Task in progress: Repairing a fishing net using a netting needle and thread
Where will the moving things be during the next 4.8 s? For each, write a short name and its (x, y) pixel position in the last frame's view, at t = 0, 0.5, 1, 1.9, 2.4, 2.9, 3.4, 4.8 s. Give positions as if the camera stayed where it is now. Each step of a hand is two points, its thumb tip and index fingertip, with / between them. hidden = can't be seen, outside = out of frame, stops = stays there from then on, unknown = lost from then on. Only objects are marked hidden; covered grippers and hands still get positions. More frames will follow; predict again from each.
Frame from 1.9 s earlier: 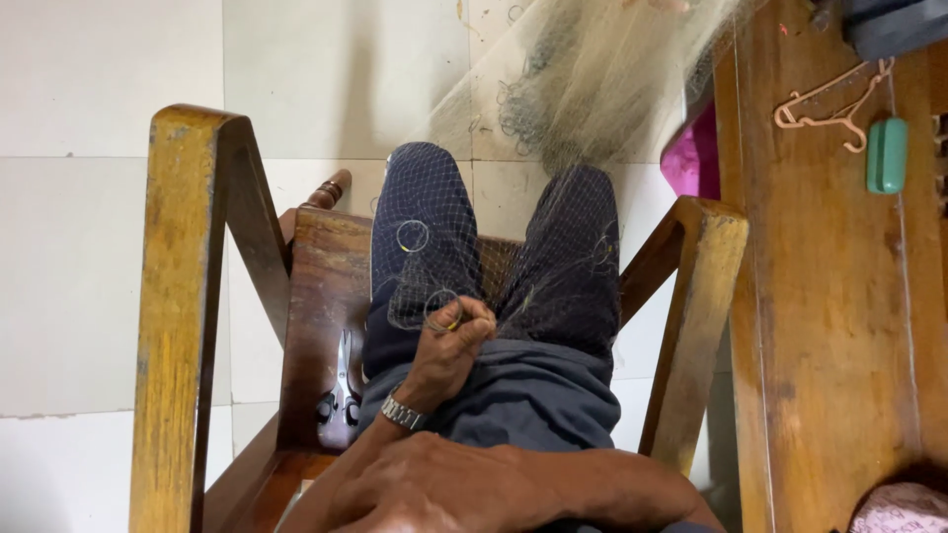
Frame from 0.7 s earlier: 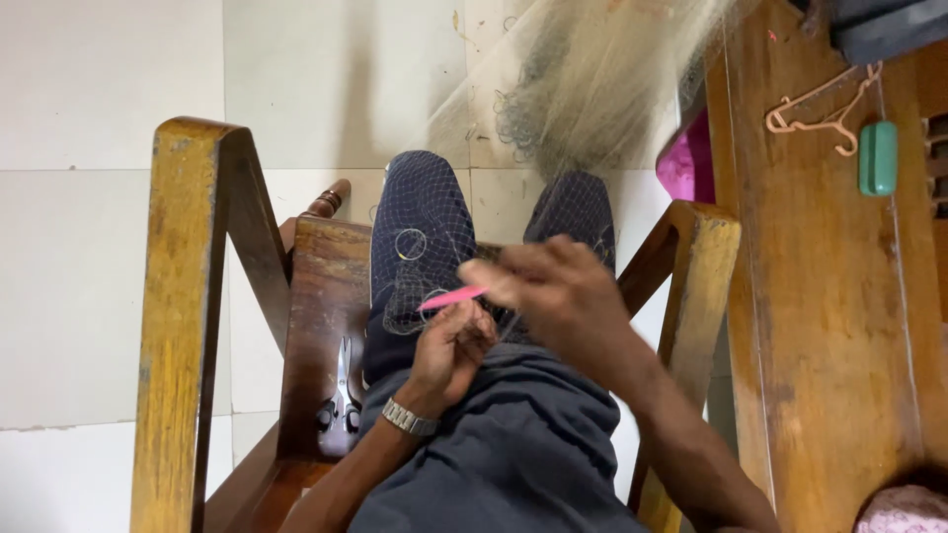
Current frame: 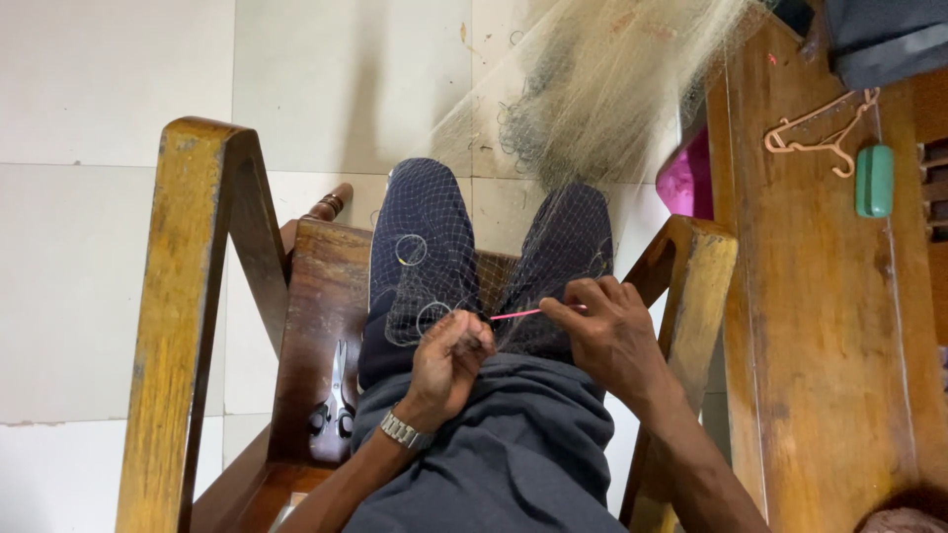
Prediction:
pink netting needle: (530, 312) (464, 327) (458, 372) (447, 473) (449, 467) (524, 322) (494, 319) (264, 528)
fine mesh fishing net with rings: (548, 178) (555, 176) (555, 178) (535, 179) (543, 180) (546, 181) (546, 181) (519, 176)
left hand: (460, 312)/(476, 329) (486, 337)/(483, 332) (470, 318)/(478, 337) (462, 321)/(470, 329) (451, 324)/(453, 330) (449, 334)/(457, 331) (453, 338)/(460, 334) (439, 332)/(421, 333)
right hand: (565, 305)/(546, 309) (489, 332)/(479, 312) (395, 526)/(391, 518) (462, 468)/(465, 470) (465, 465)/(465, 462) (536, 332)/(533, 329) (505, 325)/(501, 315) (304, 509)/(262, 509)

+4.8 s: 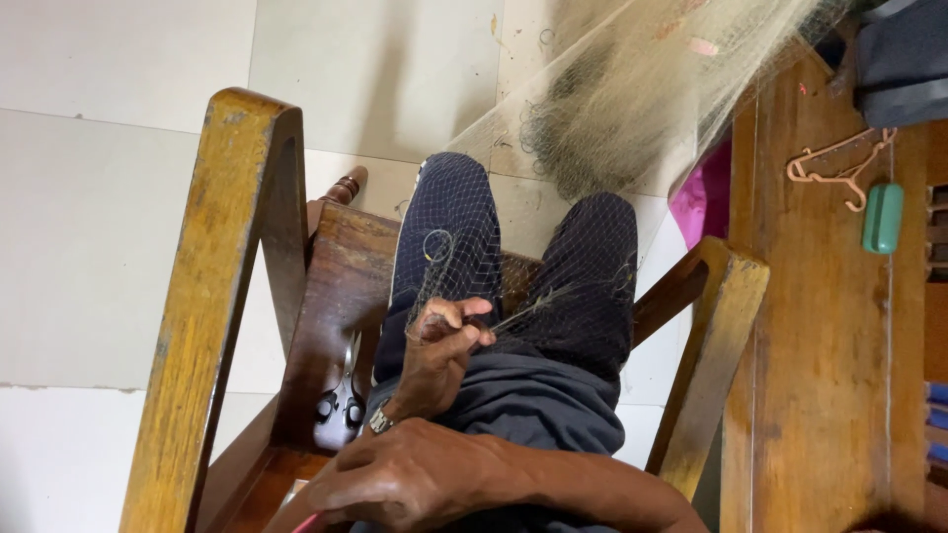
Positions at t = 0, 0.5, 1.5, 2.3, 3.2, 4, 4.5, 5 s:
pink netting needle: (305, 524) (240, 496) (298, 494) (263, 506) (241, 449) (239, 467) (240, 459) (236, 483)
fine mesh fishing net with rings: (572, 184) (550, 178) (573, 181) (549, 180) (554, 182) (548, 182) (552, 182) (558, 184)
left hand: (474, 333)/(455, 332) (463, 320)/(444, 322) (476, 295)/(458, 316) (459, 311)/(465, 311) (475, 321)/(479, 328) (475, 334)/(468, 325) (473, 320)/(475, 326) (475, 320)/(475, 326)
right hand: (344, 507)/(303, 505) (268, 491)/(247, 479) (330, 481)/(316, 483) (300, 489)/(287, 484) (265, 451)/(251, 442) (267, 465)/(258, 459) (265, 461)/(255, 454) (268, 480)/(255, 471)

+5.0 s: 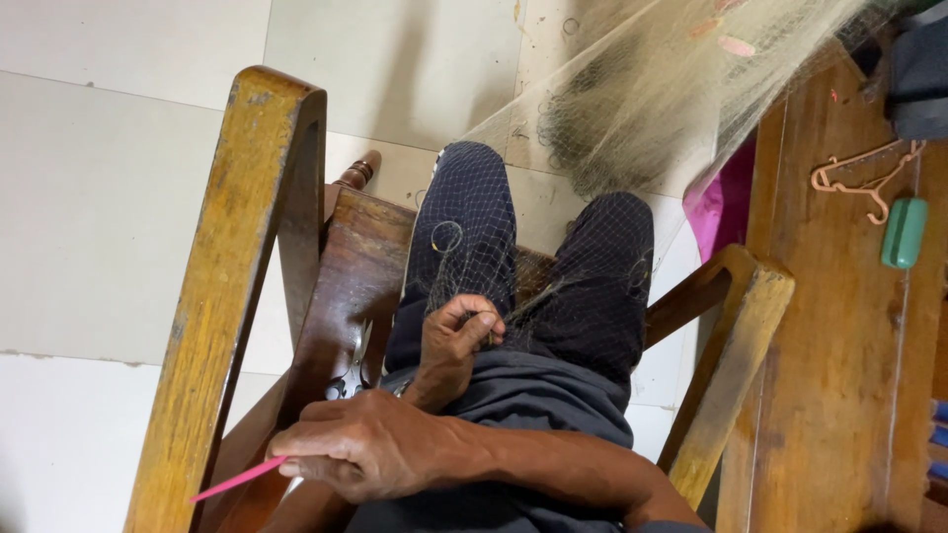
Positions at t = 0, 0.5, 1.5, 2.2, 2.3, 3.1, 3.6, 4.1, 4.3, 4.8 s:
pink netting needle: (255, 472) (257, 472) (542, 325) (494, 311) (500, 316) outside outside (452, 449) (494, 459) (566, 360)
fine mesh fishing net with rings: (587, 181) (589, 180) (588, 179) (596, 181) (596, 184) (615, 190) (608, 190) (606, 189) (603, 188) (593, 186)
left hand: (493, 316)/(492, 321) (491, 313)/(492, 319) (514, 331)/(513, 328) (522, 333)/(516, 336) (520, 326)/(516, 330) (514, 357)/(513, 349) (510, 357)/(512, 348) (518, 359)/(522, 345) (515, 350)/(524, 345) (516, 341)/(529, 337)
right hand: (287, 471)/(273, 461) (292, 471)/(274, 461) (558, 329)/(551, 316) (507, 315)/(506, 303) (513, 316)/(511, 314) outside outside outside outside (592, 361)/(574, 343)

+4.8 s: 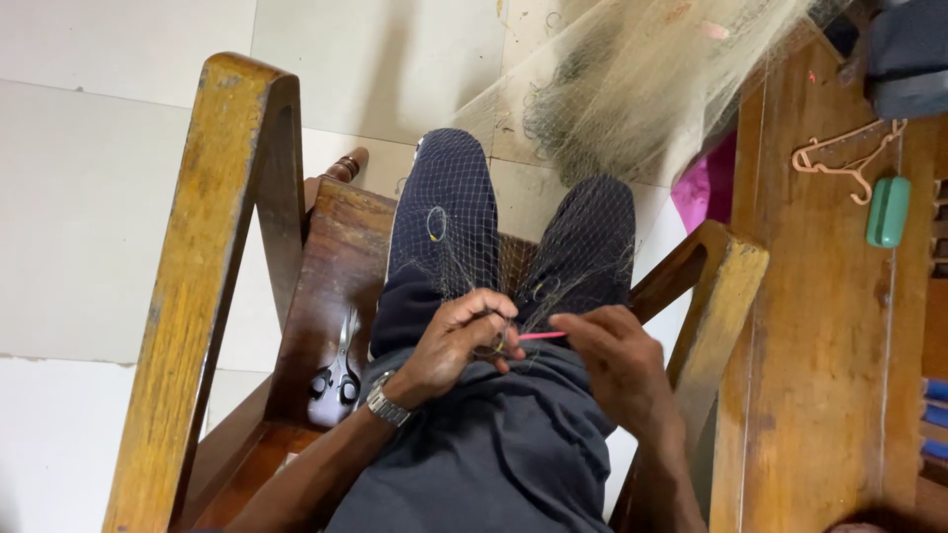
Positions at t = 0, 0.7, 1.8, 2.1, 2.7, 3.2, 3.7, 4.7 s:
pink netting needle: (548, 335) (537, 318) (539, 319) (540, 318) (518, 317) (486, 368) (741, 457) (677, 281)
left hand: (501, 322)/(514, 318) (499, 306)/(511, 305) (499, 305)/(512, 304) (498, 305)/(511, 303) (503, 308)/(514, 306) (501, 302)/(520, 311) (488, 297)/(504, 305) (474, 295)/(483, 280)
right hand: (574, 335)/(555, 318) (555, 320)/(548, 308) (560, 316)/(555, 314) (560, 317)/(556, 314) (539, 318)/(536, 312) (475, 359)/(492, 357) (722, 462)/(699, 433) (673, 284)/(675, 280)

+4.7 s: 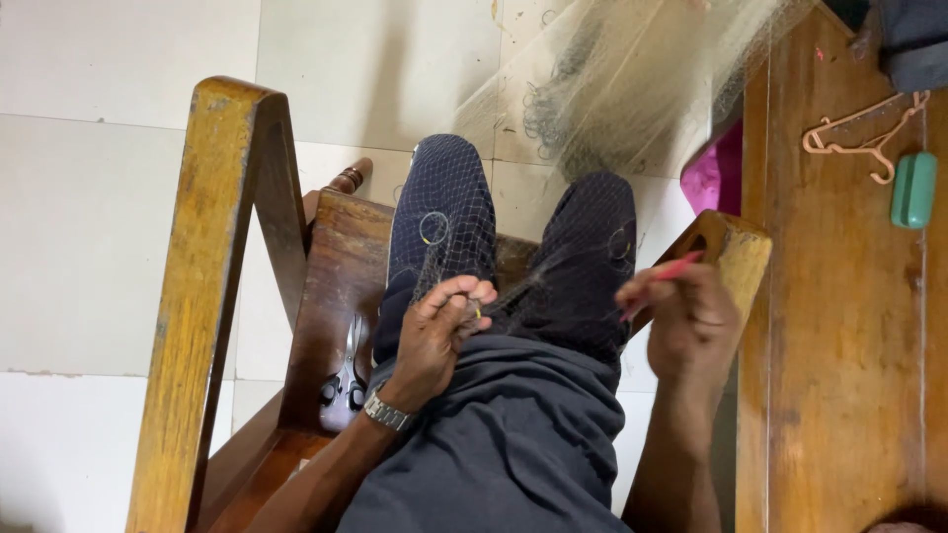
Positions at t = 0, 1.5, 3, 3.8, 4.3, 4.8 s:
pink netting needle: (664, 275) (520, 389) (525, 409) (584, 384) (463, 508) (380, 475)
fine mesh fishing net with rings: (569, 166) (565, 165) (596, 172) (585, 170) (574, 166) (571, 162)
left hand: (465, 298)/(475, 283) (480, 320)/(510, 320) (486, 289)/(492, 299) (487, 310)/(487, 316) (493, 305)/(518, 300) (508, 321)/(516, 317)
right hand: (660, 278)/(662, 274) (534, 389)/(533, 393) (535, 406)/(533, 405) (586, 394)/(576, 384) (487, 500)/(456, 494) (404, 471)/(390, 469)

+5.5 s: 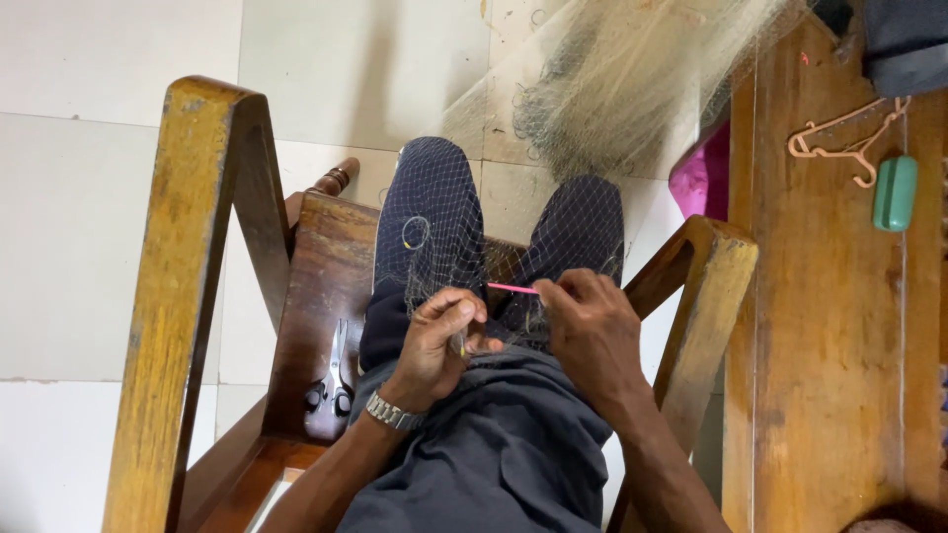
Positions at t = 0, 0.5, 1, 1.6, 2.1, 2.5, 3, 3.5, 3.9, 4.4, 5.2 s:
pink netting needle: (521, 290) (502, 299) (448, 316) (371, 499) (407, 414) (387, 407) (266, 506) (260, 500) (302, 435) (502, 226) (507, 311)
fine mesh fishing net with rings: (557, 169) (555, 169) (550, 168) (522, 164) (524, 168) (518, 165) (525, 164) (533, 166) (540, 167) (549, 173) (558, 166)
left hand: (470, 303)/(474, 306) (471, 306)/(474, 311) (457, 306)/(464, 306) (458, 306)/(466, 304) (467, 304)/(471, 305) (461, 314)/(466, 315) (467, 329)/(460, 320) (460, 313)/(450, 316) (468, 312)/(453, 313) (482, 324)/(472, 320) (487, 317)/(474, 311)
right hand: (548, 295)/(541, 295) (532, 302)/(516, 297) (464, 298)/(444, 293) (393, 484)/(379, 479) (344, 512)/(332, 504) (313, 506)/(305, 502) (293, 479)/(269, 497) (290, 471)/(268, 477) (287, 449)/(256, 458) (524, 232)/(518, 221) (532, 322)/(521, 306)

